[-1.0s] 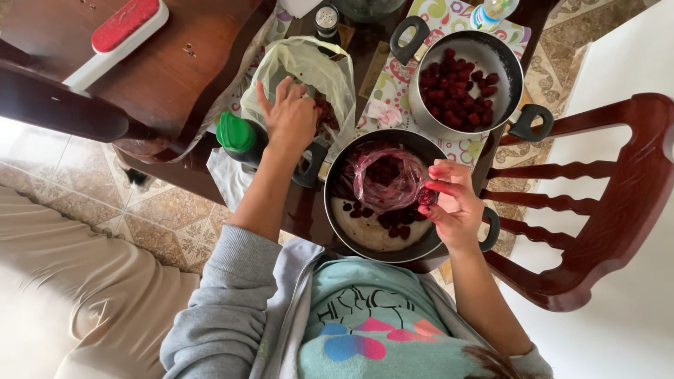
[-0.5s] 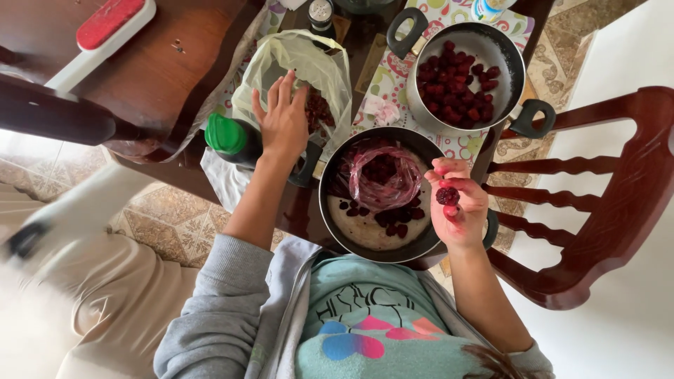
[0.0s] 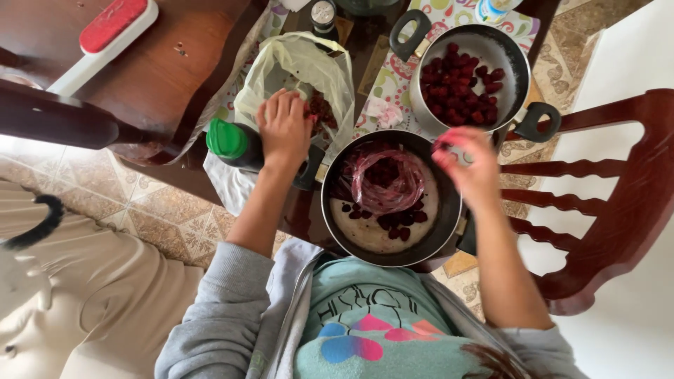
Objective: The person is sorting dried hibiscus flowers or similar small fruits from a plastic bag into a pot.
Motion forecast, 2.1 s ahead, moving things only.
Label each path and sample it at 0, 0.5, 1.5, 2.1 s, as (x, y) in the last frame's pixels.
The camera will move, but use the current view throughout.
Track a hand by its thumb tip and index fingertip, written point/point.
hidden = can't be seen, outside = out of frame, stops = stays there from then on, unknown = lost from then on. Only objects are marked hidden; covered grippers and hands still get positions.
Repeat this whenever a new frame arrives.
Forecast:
pink-stained clear plastic bag of berries: (386, 180) (386, 180) (347, 181) (366, 180)
left hand: (310, 122)/(304, 103) (338, 144)/(326, 131) (328, 171)/(318, 169) (374, 186)/(368, 161)
right hand: (433, 157)/(440, 140) (401, 183)/(403, 173) (364, 180)/(363, 165) (395, 169)/(386, 161)

